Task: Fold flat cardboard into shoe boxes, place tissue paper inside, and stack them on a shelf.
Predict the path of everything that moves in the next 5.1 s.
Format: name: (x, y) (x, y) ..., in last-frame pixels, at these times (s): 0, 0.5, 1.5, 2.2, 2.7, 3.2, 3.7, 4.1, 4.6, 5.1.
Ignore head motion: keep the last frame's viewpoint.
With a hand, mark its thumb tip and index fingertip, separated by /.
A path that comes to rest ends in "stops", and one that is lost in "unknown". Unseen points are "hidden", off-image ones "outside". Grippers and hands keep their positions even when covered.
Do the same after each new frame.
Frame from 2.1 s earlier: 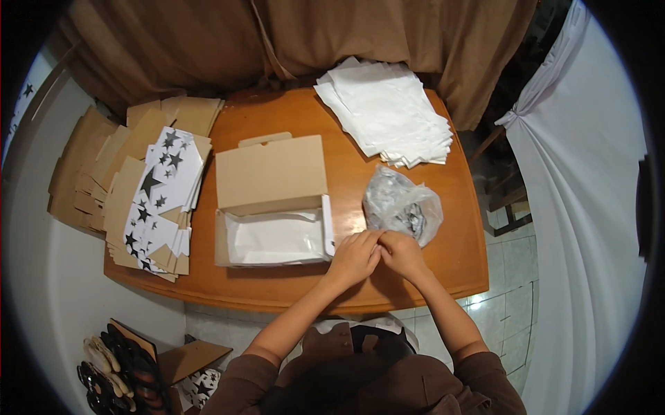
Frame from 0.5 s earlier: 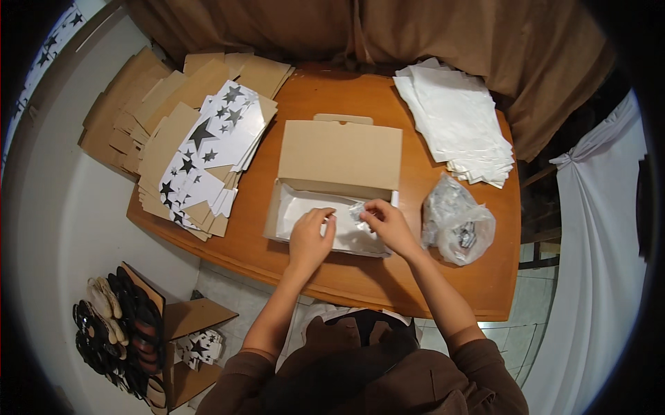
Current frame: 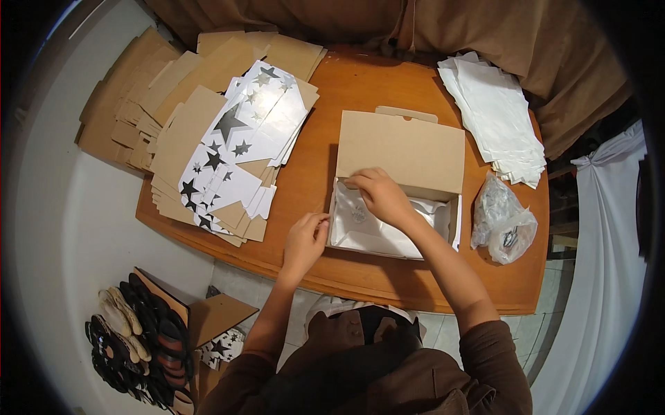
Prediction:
left hand: (325, 222)/(325, 217) (339, 231)/(326, 237) (330, 252)/(336, 244) (325, 249)/(335, 242) (357, 249)/(364, 240) (430, 262)/(438, 252) (458, 266)/(439, 254) (449, 248)/(436, 252) (436, 243)/(424, 221) (329, 225)/(321, 227)
right hand: (361, 188)/(351, 181) (341, 185)/(342, 187) (410, 272)/(406, 255) (444, 263)/(440, 252) (472, 249)/(470, 236) (461, 260)/(452, 254) (455, 237)/(440, 233) (455, 206)/(449, 204) (456, 218)/(435, 207) (349, 203)/(337, 200)

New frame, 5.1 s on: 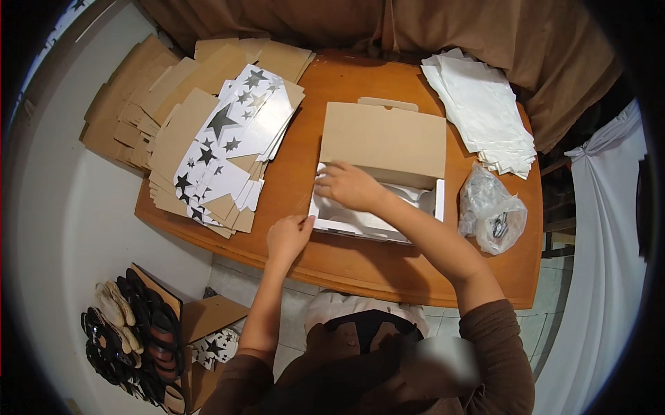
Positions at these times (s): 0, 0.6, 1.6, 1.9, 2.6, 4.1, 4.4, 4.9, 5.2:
star-patterned shoe box: (381, 179) (383, 181) (382, 181) (381, 178) (380, 201) stops
left hand: (311, 214)/(305, 218) (316, 218)/(314, 225) (364, 128)/(363, 102) (367, 115)/(365, 86) (342, 208)/(364, 198) (345, 229)/(360, 218) (343, 235)/(357, 222) (342, 236)/(353, 224) (344, 244)/(351, 235)
right hand: (331, 193)/(320, 191) (326, 170)/(330, 173) (415, 124)/(412, 104) (424, 122)/(420, 112) (378, 261)/(375, 249) (404, 237)/(397, 221) (402, 241)/(394, 224) (400, 246)/(395, 231) (391, 251)/(394, 239)

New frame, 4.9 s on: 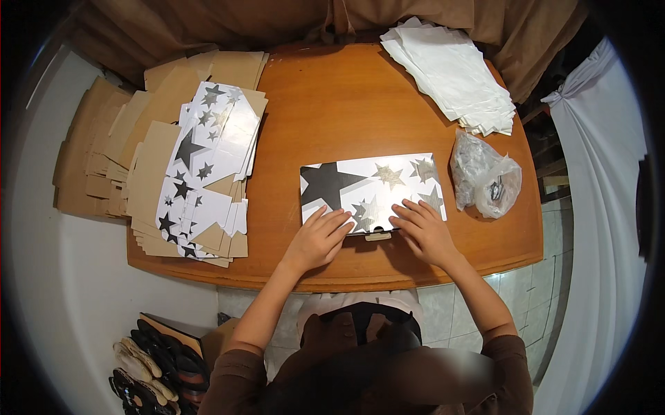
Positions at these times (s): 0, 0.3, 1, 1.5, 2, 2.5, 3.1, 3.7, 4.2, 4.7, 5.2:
star-patterned shoe box: (372, 193) (372, 193) (371, 195) (372, 194) (372, 195) (371, 194) (371, 194) (369, 196) (377, 185) (378, 184) (394, 189)
left hand: (342, 237)/(351, 223) (346, 244)/(351, 234) (369, 251)/(368, 242) (370, 244)/(369, 240) (370, 240)/(368, 237) (363, 243)/(370, 236) (372, 236)/(370, 222) (389, 233)/(390, 200) (346, 204)/(343, 179) (355, 261)/(336, 206) (366, 240)/(377, 217)
right hand: (403, 234)/(395, 219) (396, 240)/(395, 228) (386, 248)/(390, 241) (389, 242)/(390, 235) (387, 245)/(386, 238) (387, 241)/(386, 233) (390, 231)/(388, 222) (394, 167)/(391, 155) (410, 194)/(422, 197) (408, 212)/(414, 194) (421, 209)/(433, 176)

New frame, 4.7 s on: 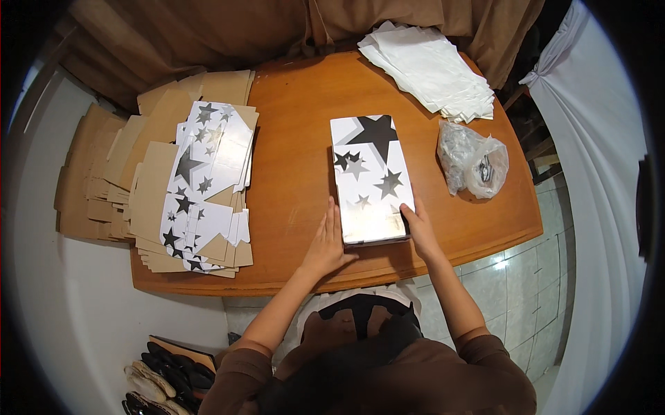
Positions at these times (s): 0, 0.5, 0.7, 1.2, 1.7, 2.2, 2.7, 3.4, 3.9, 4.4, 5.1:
star-patterned shoe box: (371, 179) (388, 181) (390, 168) (328, 234) outside hidden hidden hidden hidden hidden hidden
left hand: (359, 258)/(334, 205) (366, 233)/(373, 204) (365, 224)/(377, 188) (341, 275)/(329, 255) outside unknown
right hand: (402, 202)/(407, 185) (413, 192)/(420, 160) (401, 221)/(395, 181) (376, 252)/(344, 242) outside unknown

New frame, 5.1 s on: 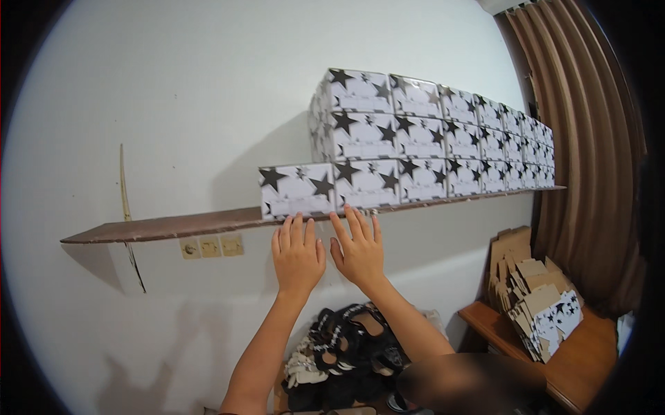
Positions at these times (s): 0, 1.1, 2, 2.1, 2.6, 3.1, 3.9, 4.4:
star-patterned cardboard box blank: (553, 314) (553, 314) (553, 312) (555, 309) (580, 317) (614, 332) hidden hidden
left hand: (319, 242)/(310, 222) (538, 378)/(540, 370) (541, 351)/(549, 338) (545, 344)/(554, 335) (580, 341)/(586, 324) (609, 335)/(606, 325) unknown
right hand: (336, 239)/(335, 214) (544, 376)/(546, 372) (550, 341)/(549, 345) (555, 337)/(552, 340) (586, 344)/(585, 347) unknown

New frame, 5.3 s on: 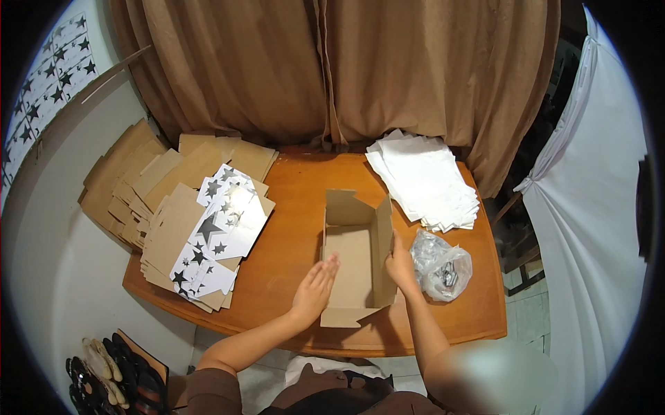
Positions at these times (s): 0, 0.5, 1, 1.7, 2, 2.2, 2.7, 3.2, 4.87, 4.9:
star-patterned cardboard box blank: (356, 259) (342, 252) (341, 254) (343, 251) (343, 252) (341, 251) (341, 250) (342, 258) (337, 268) (336, 268)
left hand: (330, 295)/(343, 265) (329, 302)/(319, 259) (333, 300)/(340, 289) (344, 273)/(345, 271) (341, 278)/(342, 277) (344, 274)/(345, 274) (349, 251)/(351, 232) (341, 215)/(354, 197) (330, 248)/(334, 241) (329, 248)/(333, 242)
right hand: (395, 252)/(399, 228) (366, 254)/(372, 230) (356, 265)/(361, 241) (354, 256)/(369, 235) (356, 260)/(369, 234) (355, 258)/(368, 234) (359, 250)/(366, 233) (349, 248)/(360, 223) (343, 257)/(347, 231) (342, 258)/(345, 232)

